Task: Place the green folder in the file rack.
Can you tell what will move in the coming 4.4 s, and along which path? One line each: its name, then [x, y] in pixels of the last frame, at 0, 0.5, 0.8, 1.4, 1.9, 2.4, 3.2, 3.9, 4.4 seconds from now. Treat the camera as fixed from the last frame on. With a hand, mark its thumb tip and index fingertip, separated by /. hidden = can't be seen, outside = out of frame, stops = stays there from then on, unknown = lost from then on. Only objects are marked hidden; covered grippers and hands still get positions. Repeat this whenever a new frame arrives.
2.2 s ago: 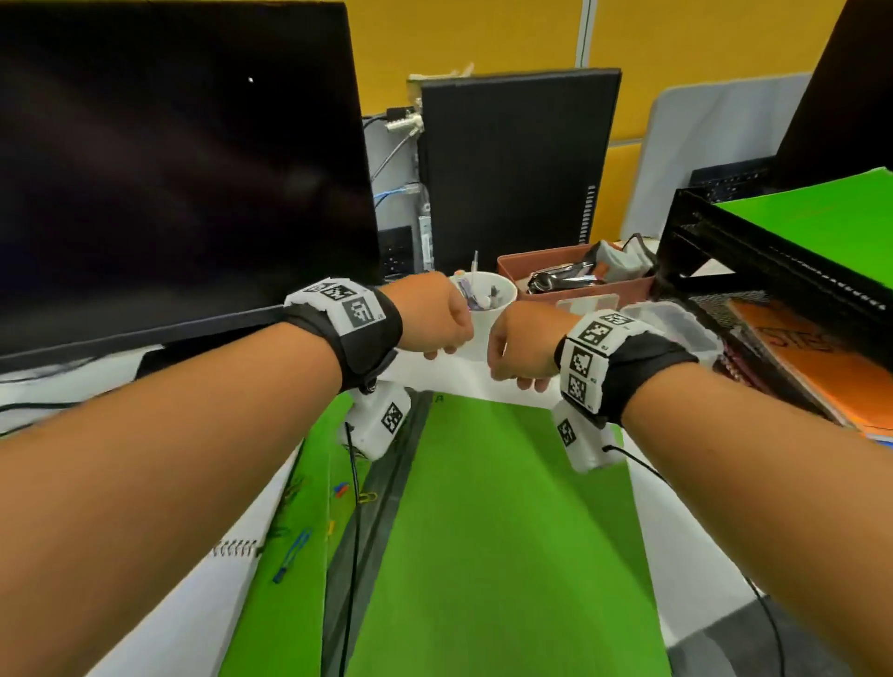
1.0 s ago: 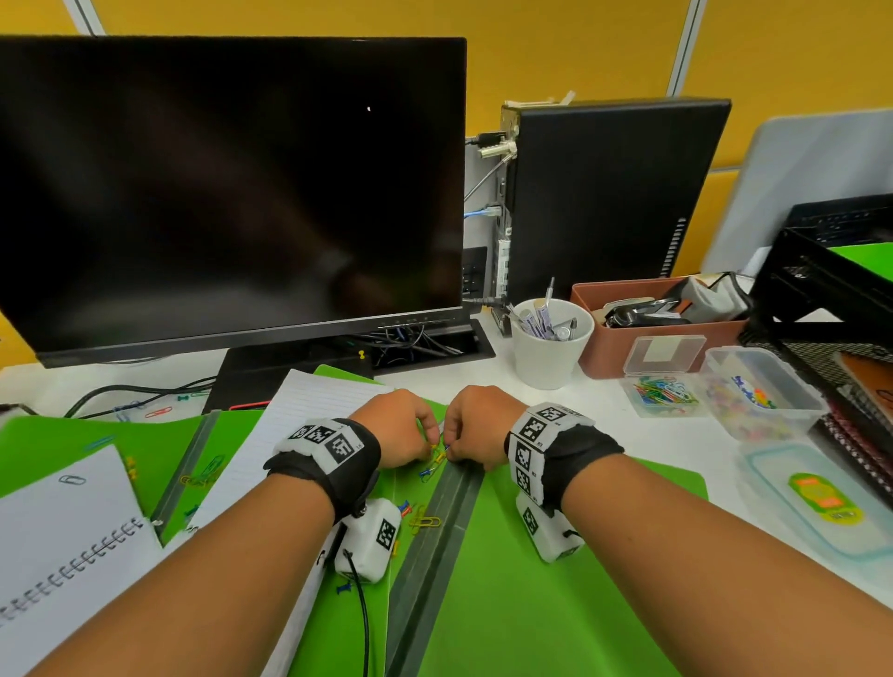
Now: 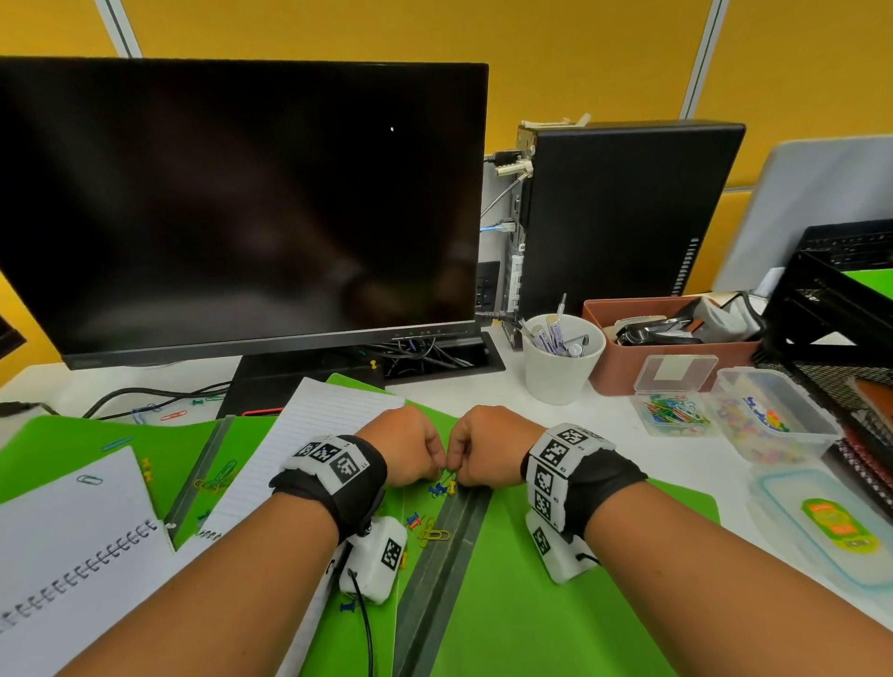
bunch of colored push pins: [445, 484] [445, 490] [443, 490] [436, 489] [432, 489] [464, 478] [514, 460] hidden hidden
small bunch of red and blue push pins: [414, 521] [414, 521] [414, 521] [414, 521] [414, 521] [414, 521] [445, 512] hidden hidden
left hand: [437, 471]/[444, 465] [430, 495]/[440, 474] [429, 501]/[443, 486] [419, 516]/[422, 500] [412, 503]/[420, 502] [400, 510]/[427, 497] [438, 501]/[445, 500] [727, 410]/[727, 412] [762, 380]/[768, 372]
right hand: [460, 476]/[451, 469] [455, 491]/[450, 481] [457, 489]/[451, 481] [444, 493]/[434, 484] [438, 485]/[436, 479] [431, 494]/[430, 481] [524, 468]/[517, 459] [756, 413]/[751, 411] [809, 405]/[788, 386]

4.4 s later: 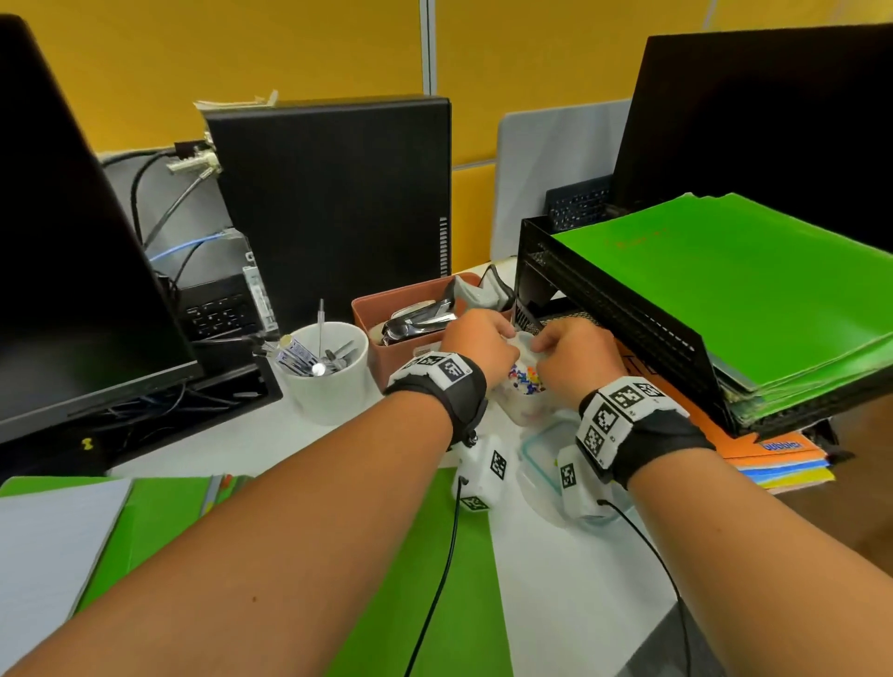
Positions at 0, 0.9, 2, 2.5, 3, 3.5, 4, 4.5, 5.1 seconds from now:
left hand: [513, 349]/[517, 339] [205, 487]/[199, 503] [201, 519]/[202, 501] [198, 510]/[202, 504] [374, 422]/[401, 430] [499, 358]/[501, 366] [478, 364]/[487, 372] [250, 481]/[251, 491] [182, 524]/[188, 497]
right hand: [549, 363]/[532, 350] [289, 470]/[273, 478] [238, 470]/[241, 464] [247, 469]/[249, 462] [407, 421]/[407, 420] [532, 347]/[533, 367] [495, 351]/[493, 369] [291, 467]/[290, 482] [238, 486]/[217, 493]

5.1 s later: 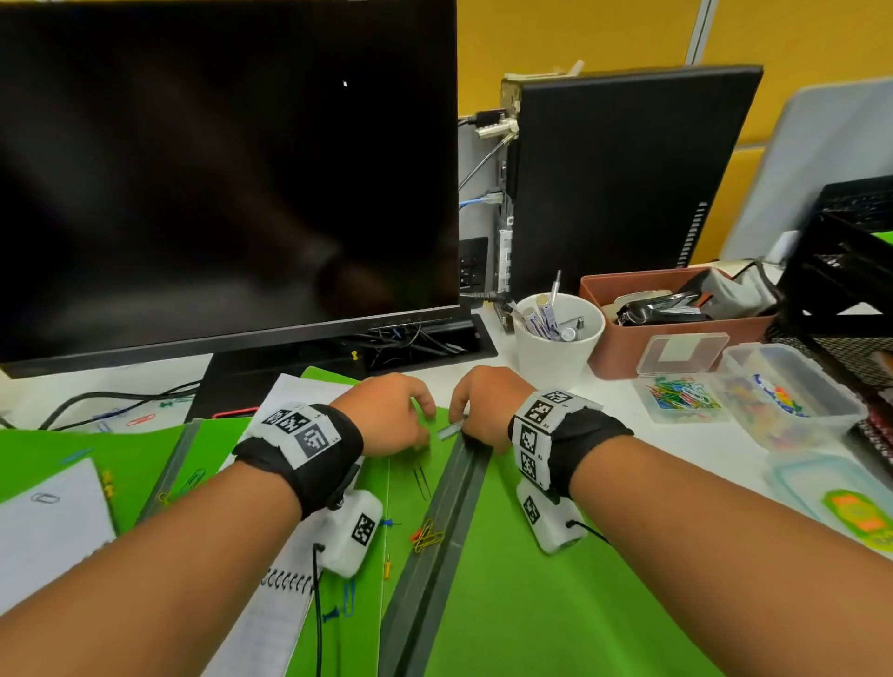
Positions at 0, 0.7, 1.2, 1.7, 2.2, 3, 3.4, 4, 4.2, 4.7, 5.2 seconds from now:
bunch of yellow paper clips: [428, 537] [428, 537] [428, 537] [428, 537] [428, 537] [428, 537] [427, 532] [475, 433] [559, 421] hidden hidden
strip of staples: [449, 431] [527, 323] [581, 329] [587, 337] hidden hidden hidden hidden hidden hidden hidden
left hand: [430, 437]/[435, 417] [485, 330]/[480, 328] [563, 284]/[558, 303] [530, 284]/[534, 274] [433, 436]/[426, 443] [426, 539]/[418, 533] [418, 524]/[421, 524] [464, 433]/[466, 443] [553, 424]/[552, 421] [658, 403]/[655, 390] [405, 431]/[413, 437]
right hand: [471, 420]/[451, 421] [531, 354]/[549, 366] [589, 355]/[576, 338] [581, 339]/[580, 335] [463, 441]/[474, 448] [423, 469]/[430, 463] [427, 464]/[442, 474] [485, 448]/[487, 442] [569, 436]/[572, 425] [697, 381]/[675, 375] [442, 452]/[444, 453]

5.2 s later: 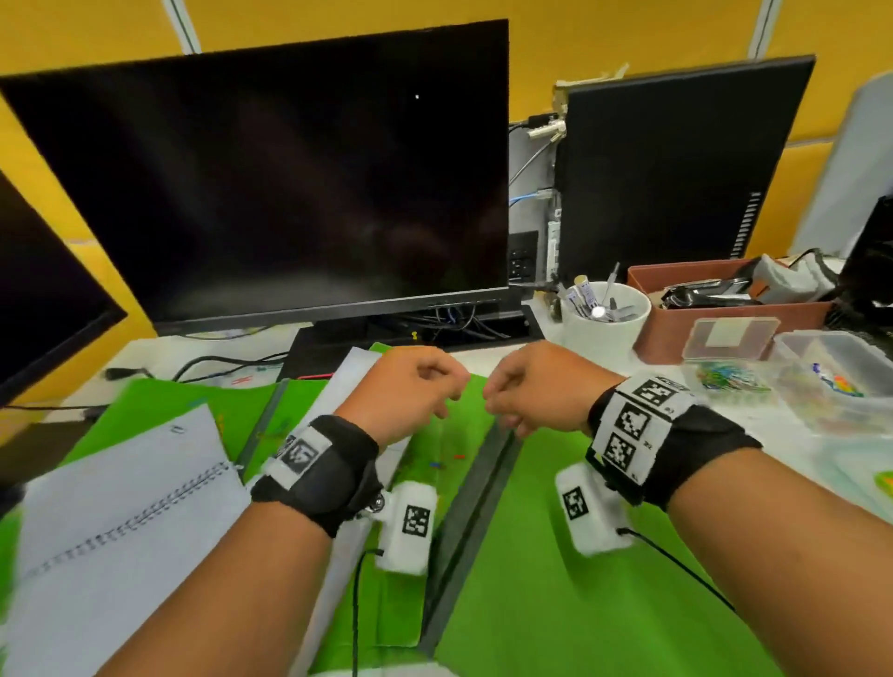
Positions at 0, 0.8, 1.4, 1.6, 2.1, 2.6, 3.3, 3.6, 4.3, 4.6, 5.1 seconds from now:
orange steno notebook: [335, 419] [335, 419] [325, 457] [341, 463] [344, 435] [380, 394] [364, 433] [358, 411] [370, 378] [460, 383] [686, 413]
left hand: [458, 384]/[464, 389] [287, 437]/[289, 442] [266, 430]/[264, 386] [257, 448]/[282, 422] [259, 426]/[277, 381] [284, 417]/[305, 412] [277, 410]/[296, 377] [283, 416]/[299, 364] [332, 418]/[336, 386] [410, 410]/[419, 364] [611, 422]/[640, 412]
right hand: [490, 405]/[491, 406] [362, 481]/[386, 483] [364, 471]/[364, 445] [381, 451]/[402, 377] [389, 409]/[363, 373] [449, 370]/[414, 317] [457, 389]/[418, 375] [449, 356]/[462, 307] [443, 435]/[430, 345] [548, 435]/[526, 364] [785, 453]/[774, 431]

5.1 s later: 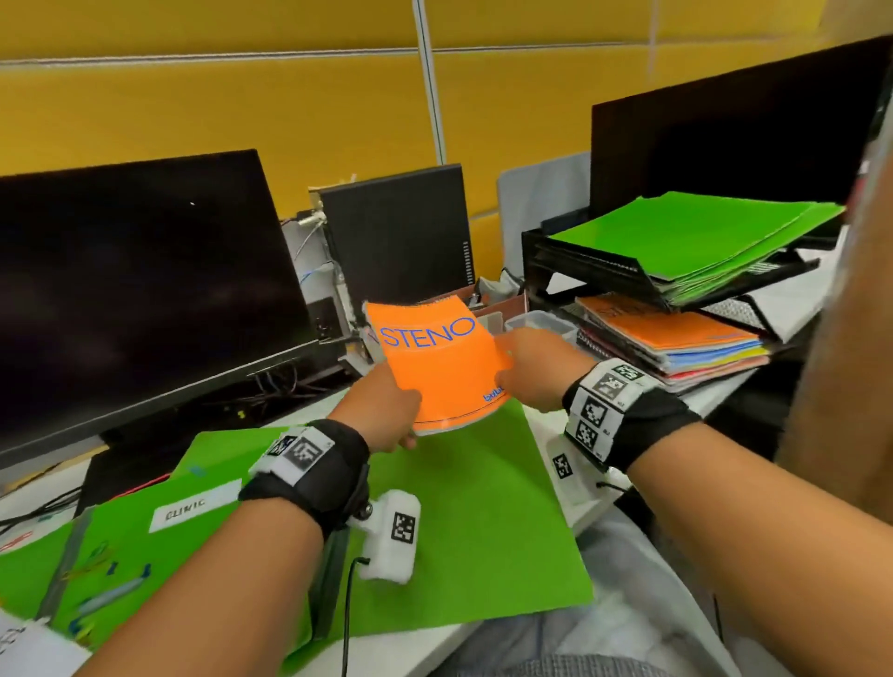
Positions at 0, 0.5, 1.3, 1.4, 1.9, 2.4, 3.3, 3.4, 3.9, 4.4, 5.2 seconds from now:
orange steno notebook: [441, 363] [552, 346] [620, 339] [629, 334] [635, 332] [626, 330] [665, 316] stops
left hand: [408, 393]/[426, 382] [550, 372]/[552, 367] [632, 339]/[622, 317] [639, 332]/[629, 324] [682, 353]/[650, 335] [678, 351]/[644, 345] [516, 387]/[502, 395] [462, 394]/[451, 403] [188, 508]/[177, 524] [224, 525]/[220, 533] [241, 555]/[244, 551]
right hand: [504, 371]/[498, 364] [659, 349]/[657, 353] [734, 329]/[731, 337] [727, 334]/[738, 339] [710, 344]/[700, 341] [696, 356]/[664, 333] [565, 354]/[560, 350] [506, 380]/[500, 368] [265, 517]/[265, 495] [277, 517]/[227, 517] [268, 543]/[256, 530]

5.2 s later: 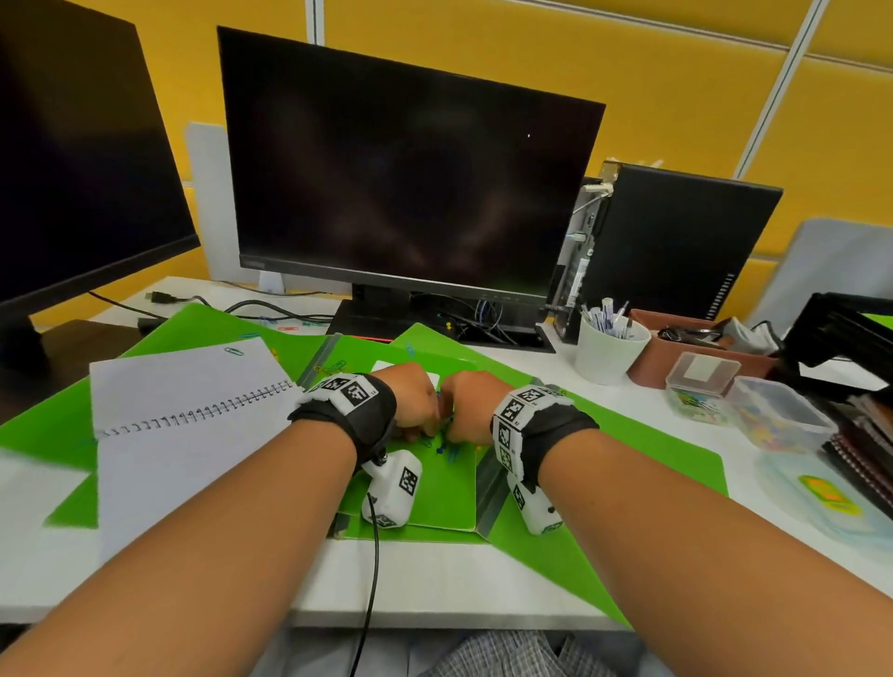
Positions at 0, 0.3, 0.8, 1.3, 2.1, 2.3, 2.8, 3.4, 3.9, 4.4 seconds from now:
bunch of green paper clips: hidden hidden [459, 393] [465, 398] [558, 382] [616, 395] hidden hidden hidden hidden
left hand: [431, 430]/[432, 429] [431, 409]/[441, 408] [448, 385]/[461, 381] [461, 389]/[460, 383] [550, 388]/[555, 386] [611, 388]/[624, 386] [671, 388]/[678, 378] [684, 394]/[687, 380] [593, 378]/[585, 386] [436, 411]/[434, 419]
right hand: [453, 434]/[446, 419] [461, 422]/[447, 417] [477, 393]/[472, 390] [466, 390]/[459, 387] [547, 395]/[546, 386] [614, 394]/[615, 384] [751, 375]/[744, 370] [718, 377]/[707, 369] [625, 382]/[624, 380] [480, 455]/[473, 442]

